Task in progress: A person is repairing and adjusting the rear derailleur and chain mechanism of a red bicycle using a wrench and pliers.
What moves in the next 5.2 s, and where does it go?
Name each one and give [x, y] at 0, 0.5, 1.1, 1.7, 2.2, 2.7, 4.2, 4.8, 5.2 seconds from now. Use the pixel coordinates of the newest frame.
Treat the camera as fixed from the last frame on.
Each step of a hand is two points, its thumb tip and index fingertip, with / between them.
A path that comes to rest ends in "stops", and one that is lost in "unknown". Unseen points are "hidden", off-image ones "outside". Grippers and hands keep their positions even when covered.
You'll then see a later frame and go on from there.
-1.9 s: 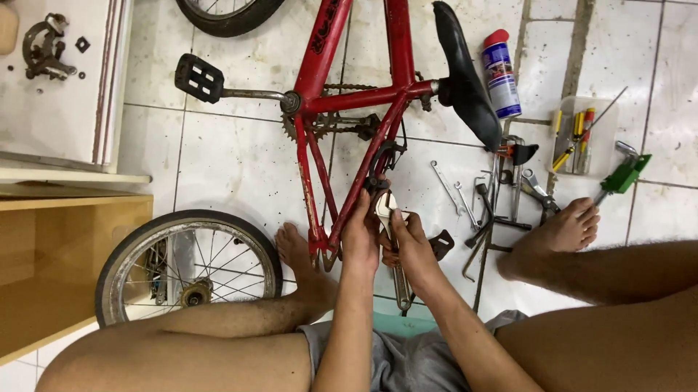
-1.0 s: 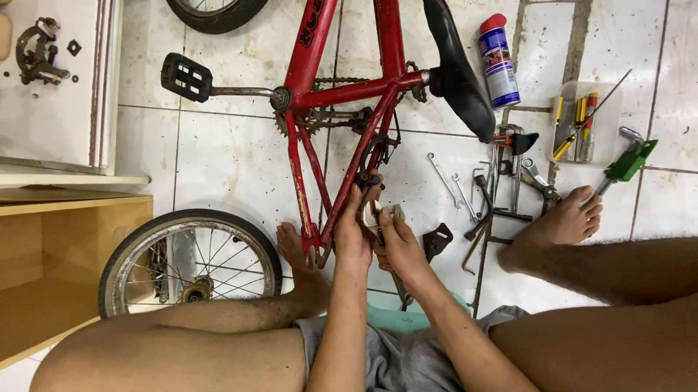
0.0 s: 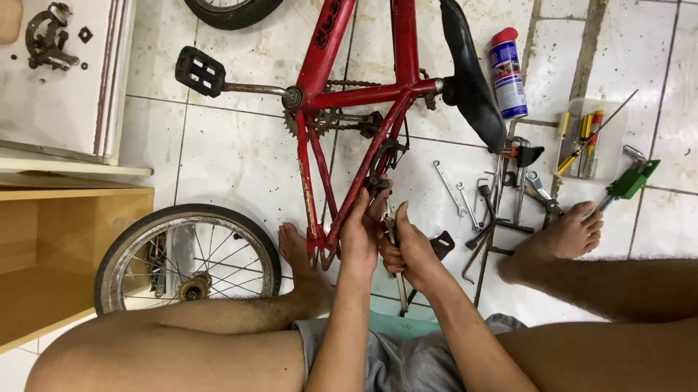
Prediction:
large silver adjustable wrench: [395, 253] [387, 252] [397, 260] [393, 259] [388, 248] [384, 237] stops
left hand: [366, 186]/[378, 179] [370, 185]/[373, 183] [369, 193]/[373, 185] [370, 192]/[373, 187] [377, 189]/[374, 190] [374, 190]/[371, 190] [374, 189]/[373, 200] [376, 189]/[375, 203] [376, 189]/[373, 197]
right hand: [405, 201]/[380, 235] [390, 210]/[379, 236] [396, 225]/[391, 256] [389, 230]/[379, 248] [381, 207]/[369, 231] [373, 202]/[362, 224] [377, 199]/[367, 218] stops

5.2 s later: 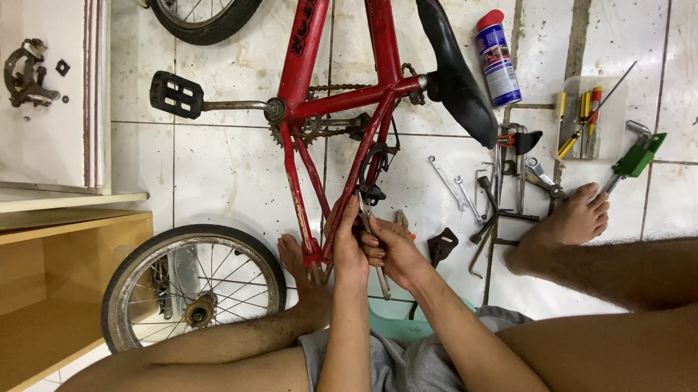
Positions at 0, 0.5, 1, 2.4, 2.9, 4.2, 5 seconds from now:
left hand: [364, 199]/[362, 207] [361, 201]/[362, 206] [364, 200]/[366, 205] [363, 199]/[366, 205] [362, 197]/[366, 203] [361, 196]/[365, 204] [379, 238]/[382, 246]
right hand: [369, 211]/[361, 227] [371, 211]/[363, 223] [372, 209]/[363, 224] [372, 211]/[364, 229] [378, 202]/[371, 227] [368, 214]/[363, 225] [391, 203]/[352, 214]

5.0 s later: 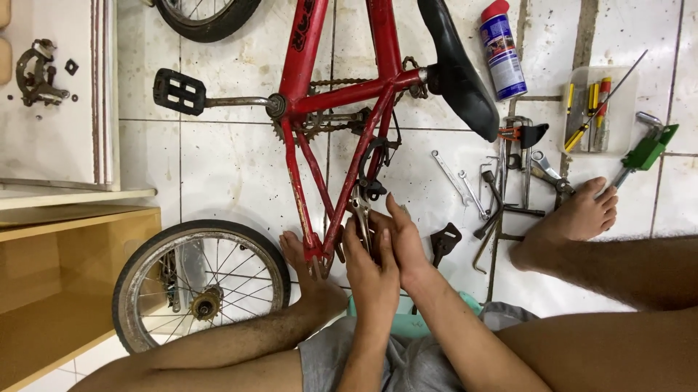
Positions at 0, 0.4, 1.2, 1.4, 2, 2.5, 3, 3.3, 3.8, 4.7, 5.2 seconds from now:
large silver adjustable wrench: [368, 240] [361, 232] [361, 230] [362, 231] [357, 228] [357, 231] [354, 234] [351, 233] stops
longer silver combination spanner: [449, 177] [449, 177] [449, 177] [449, 177] [449, 177] [442, 178] [442, 164] [406, 163] [384, 189] [371, 217] [380, 173]
left hand: [377, 234]/[381, 242] [365, 221]/[368, 230] [375, 213]/[354, 211] [369, 213]/[357, 218] [363, 214]/[356, 223] [360, 220]/[356, 223] [358, 221]/[354, 226] stops
right hand: [388, 199]/[351, 210] [368, 190]/[372, 203] [391, 197]/[387, 201] [393, 197]/[390, 200] [395, 203]/[390, 203] [444, 183]/[443, 180] [438, 173]/[445, 173] [408, 173]/[402, 169] [381, 199]/[373, 193] [371, 234]/[367, 216] [379, 179]/[383, 173]

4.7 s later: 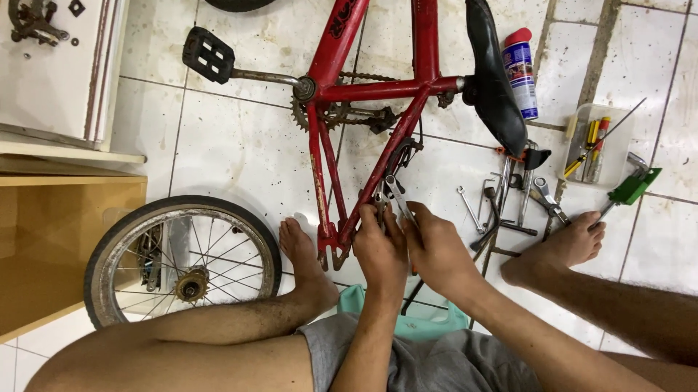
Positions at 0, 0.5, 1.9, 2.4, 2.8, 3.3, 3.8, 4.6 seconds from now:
longer silver combination spanner: [405, 209] [423, 167] [429, 179] [425, 181] [444, 164] [482, 159] [450, 182] [445, 180]
right hand: [408, 225]/[403, 207] [426, 172]/[428, 167] [410, 186]/[419, 181] [409, 188]/[419, 188] [423, 159]/[421, 160] [490, 149]/[497, 147] [464, 179]/[474, 180] [459, 176]/[469, 179]

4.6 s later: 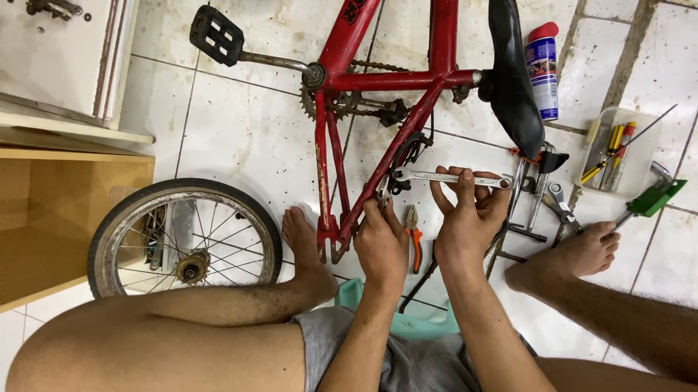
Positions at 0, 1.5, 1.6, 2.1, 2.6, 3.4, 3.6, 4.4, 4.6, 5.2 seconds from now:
longer silver combination spanner: [453, 179] [444, 192] [444, 193] [444, 195] [440, 197] [444, 199] [442, 200] [439, 196] [438, 195] [424, 209]
right hand: [468, 176]/[478, 179] [462, 188]/[469, 196] [462, 189]/[469, 197] [462, 196]/[469, 203] [454, 193]/[464, 204] [460, 197]/[470, 209] [457, 198]/[468, 209] [459, 193]/[466, 202] [457, 191]/[466, 202] [440, 209]/[446, 220]

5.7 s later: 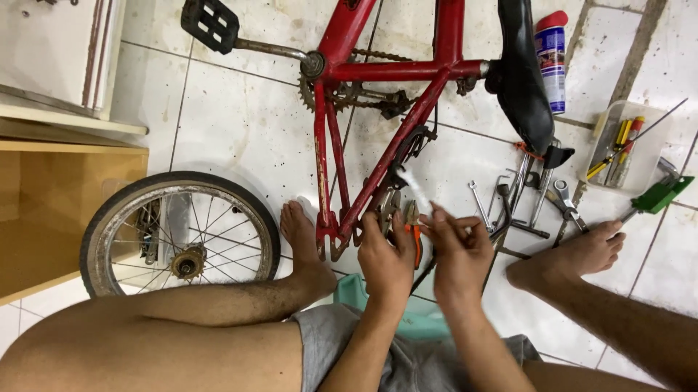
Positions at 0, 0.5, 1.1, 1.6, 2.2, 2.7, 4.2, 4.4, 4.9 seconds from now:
large silver adjustable wrench: [386, 223] [399, 238] [387, 217] [383, 219] [394, 216] stops
longer silver combination spanner: [430, 203] [436, 180] [424, 188] [421, 180] [454, 166] [449, 192] [433, 187] stops
left hand: [398, 212]/[386, 213] [425, 230]/[427, 217] [419, 221]/[414, 211] [427, 223]/[416, 203] [385, 223]/[379, 181] [406, 191]/[377, 155] [410, 179]/[391, 166] stops
right hand: [437, 214]/[449, 224] [448, 191]/[443, 174] [428, 186]/[417, 184] [424, 176]/[408, 179] [452, 168]/[449, 168] [449, 192]/[446, 188] [429, 191]/[424, 185] stops

